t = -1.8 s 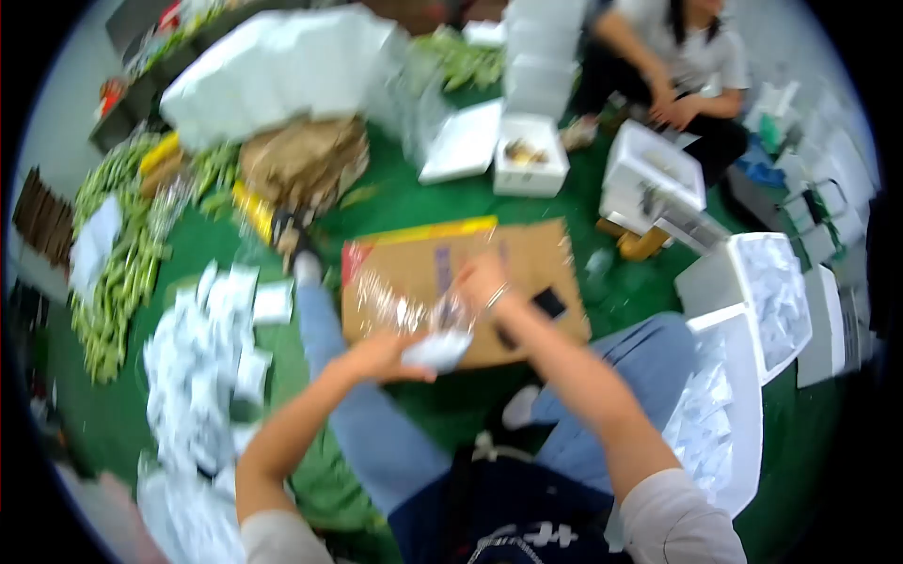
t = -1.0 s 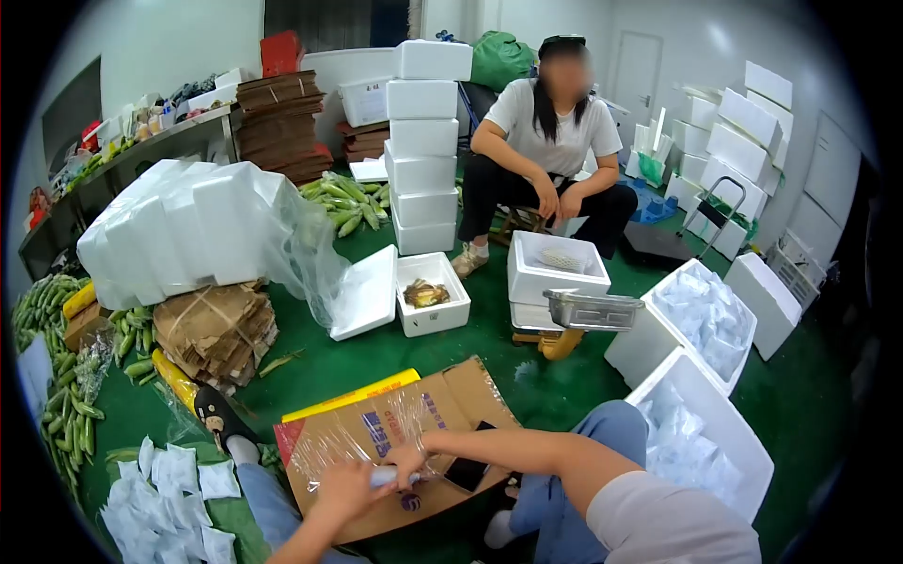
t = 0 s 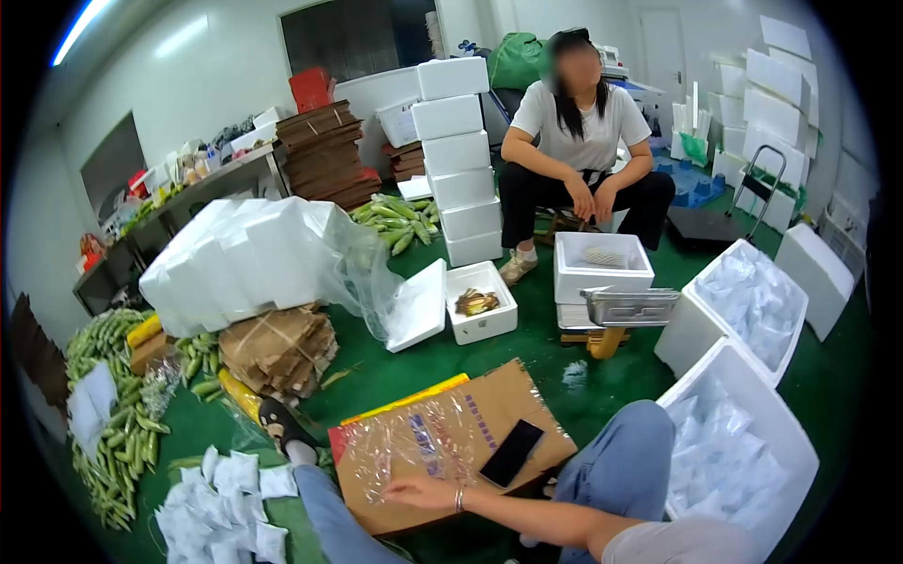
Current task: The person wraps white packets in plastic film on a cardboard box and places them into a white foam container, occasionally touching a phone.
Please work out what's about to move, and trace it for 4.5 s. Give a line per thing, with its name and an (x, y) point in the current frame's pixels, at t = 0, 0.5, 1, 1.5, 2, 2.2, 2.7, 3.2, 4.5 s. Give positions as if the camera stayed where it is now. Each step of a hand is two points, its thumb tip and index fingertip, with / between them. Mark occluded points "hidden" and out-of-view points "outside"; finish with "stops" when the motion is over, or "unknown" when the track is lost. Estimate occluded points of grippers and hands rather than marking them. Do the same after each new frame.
white packet: (432, 516) (448, 556) outside outside outside outside (572, 555) (732, 495) hidden
left hand: (420, 539)/(419, 534) (423, 560)/(419, 549) (464, 555)/(484, 547) outside outside (497, 550)/(498, 547) (546, 513)/(559, 512) (410, 525)/(420, 527) outside
right hand: (387, 496)/(379, 496) (459, 515)/(465, 519) outside outside outside/(538, 559) (507, 545)/(528, 555) (548, 537)/outside (697, 515)/(691, 519) (703, 436)/(702, 424)

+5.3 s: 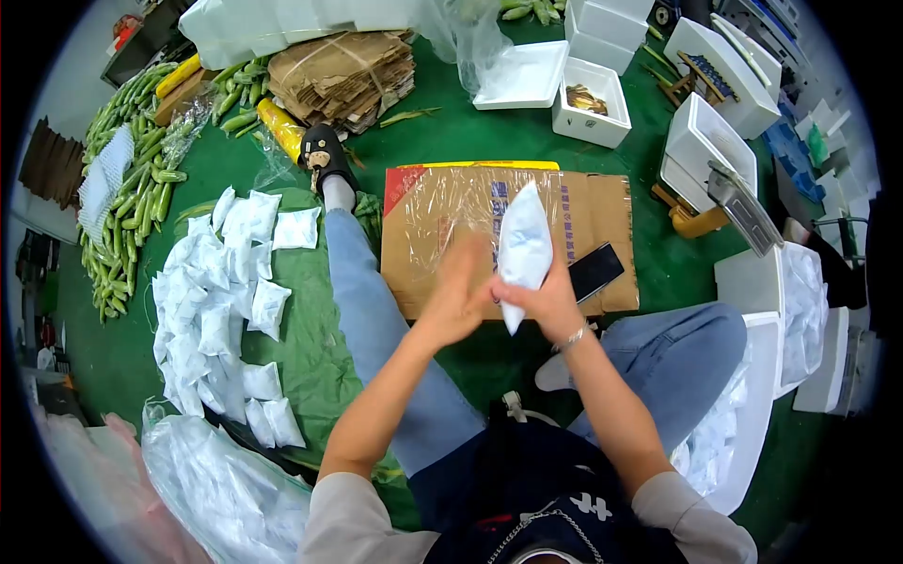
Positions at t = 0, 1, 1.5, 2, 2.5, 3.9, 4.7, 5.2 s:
white packet: (523, 254) (487, 224) (495, 224) (471, 302) (497, 275) (483, 368) (656, 402) hidden
clear plastic film: (466, 209) (483, 194) (499, 200) (485, 230) (480, 214) (486, 221) stops
left hand: (479, 278)/(463, 237) (456, 249)/(488, 206) (456, 246)/(493, 207) (482, 280)/(469, 286) (492, 267)/(491, 244) (419, 354)/(473, 351) (632, 463)/(636, 404) unknown
right hand: (494, 286)/(522, 224) (486, 253)/(508, 204) (564, 247)/(559, 234) (513, 326)/(505, 273) (513, 295)/(497, 265) (522, 304)/(511, 316) (694, 353)/(685, 345) unknown

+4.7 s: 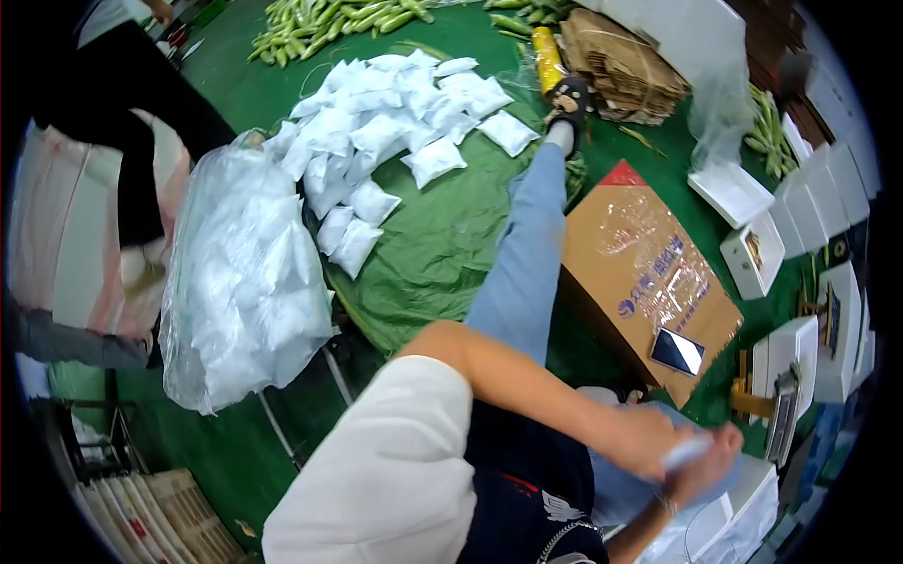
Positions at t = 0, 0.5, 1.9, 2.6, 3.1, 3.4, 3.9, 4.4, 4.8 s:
white packet: (356, 247) (356, 247) (597, 257) (648, 266) (547, 298) (583, 306) (560, 291) (493, 337) (601, 332)
clear plastic film: (655, 261) (655, 261) (658, 232) (674, 246) (648, 251) (656, 245) (656, 239) (649, 250) (649, 250)

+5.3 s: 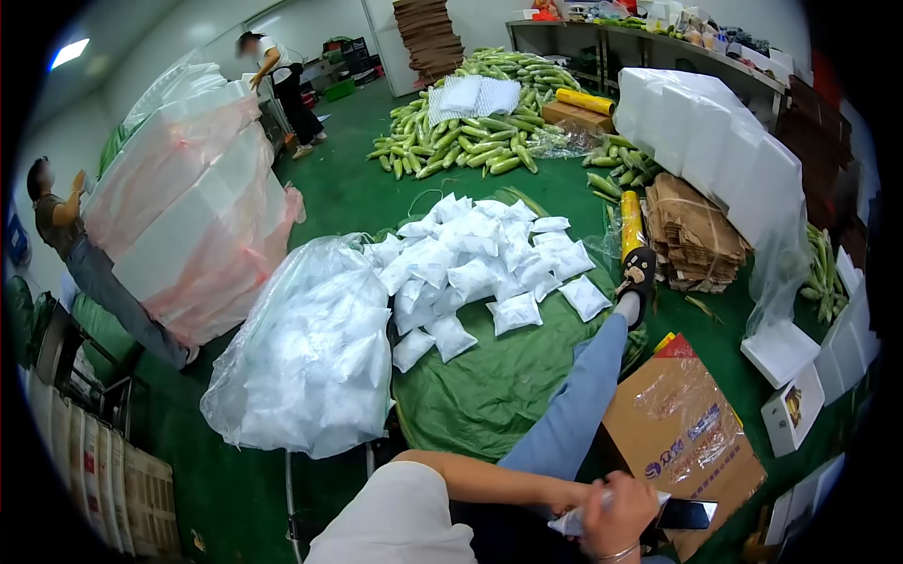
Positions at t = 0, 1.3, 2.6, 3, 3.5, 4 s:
white packet: (450, 336) (450, 336) hidden (472, 341) (715, 438) (709, 385)
left hand: (627, 482)/(625, 510) (658, 520)/(675, 487) unknown

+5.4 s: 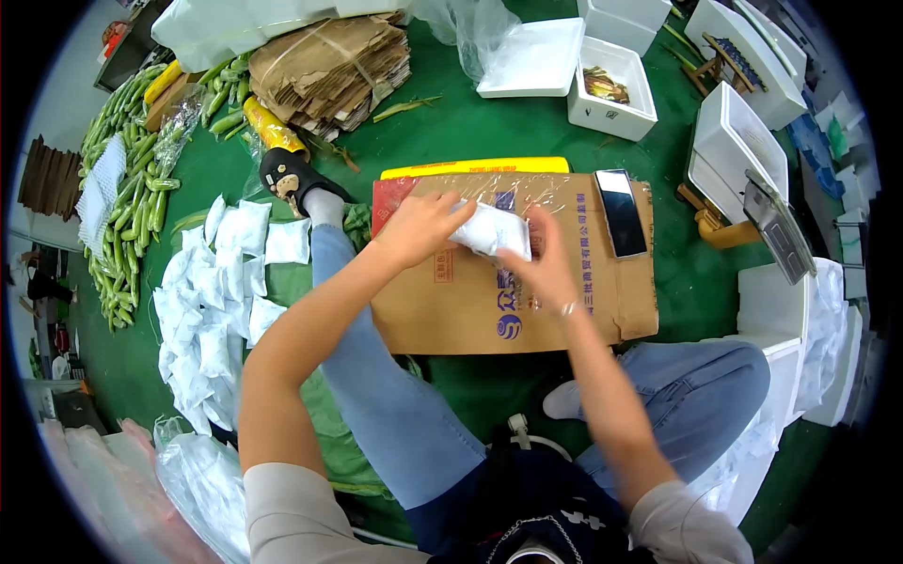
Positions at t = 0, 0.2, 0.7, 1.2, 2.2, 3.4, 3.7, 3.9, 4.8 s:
white packet: (492, 231) (495, 229) (463, 334) (499, 309) (485, 403) hidden hidden hidden hidden
white packet: (267, 438) (267, 438) (267, 438) (267, 438) (267, 438) (267, 438) (261, 429) (262, 429) (513, 217)
clear plastic film: (487, 197) (503, 203) (495, 248) (478, 233) (476, 246) stops
left hand: (454, 241)/(476, 200) (454, 246)/(471, 209) (486, 338)/(450, 316) (500, 343)/(485, 276) (487, 387)/(513, 418) unknown
right hand: (496, 269)/(508, 228) (536, 290)/(548, 269) (505, 334)/(499, 304) (535, 341)/(515, 308) (515, 366)/(497, 344) unknown

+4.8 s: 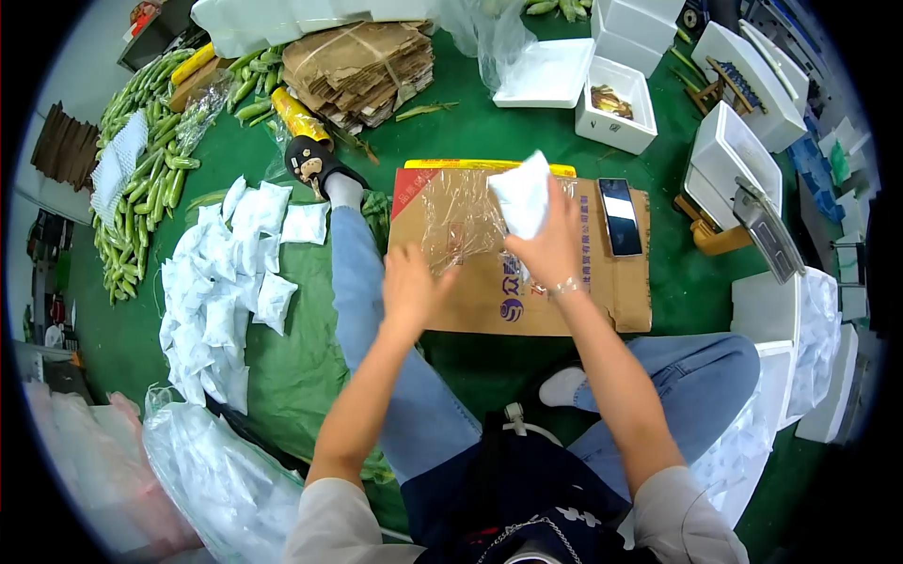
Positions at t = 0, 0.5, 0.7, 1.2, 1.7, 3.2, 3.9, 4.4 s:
white packet: (522, 195) (483, 229) (501, 221) (520, 228) (491, 315) (502, 412) (543, 388) (649, 416)
clear plastic film: (468, 220) (501, 200) (500, 192) (525, 198) (494, 225) (505, 237) stops
left hand: (455, 276)/(426, 256) (466, 226)/(470, 234) (491, 254)/(504, 208) (497, 248)/(505, 210) (494, 267)/(488, 280) (519, 386)/(530, 420) (510, 344)/(537, 346) (638, 448)/(631, 394)
right hand: (514, 240)/(549, 181) (497, 264)/(487, 202) (504, 248)/(499, 193) (598, 225)/(596, 223) (529, 342)/(525, 283) (508, 332)/(491, 342) (517, 445)/(516, 413) (666, 356)/(673, 354)

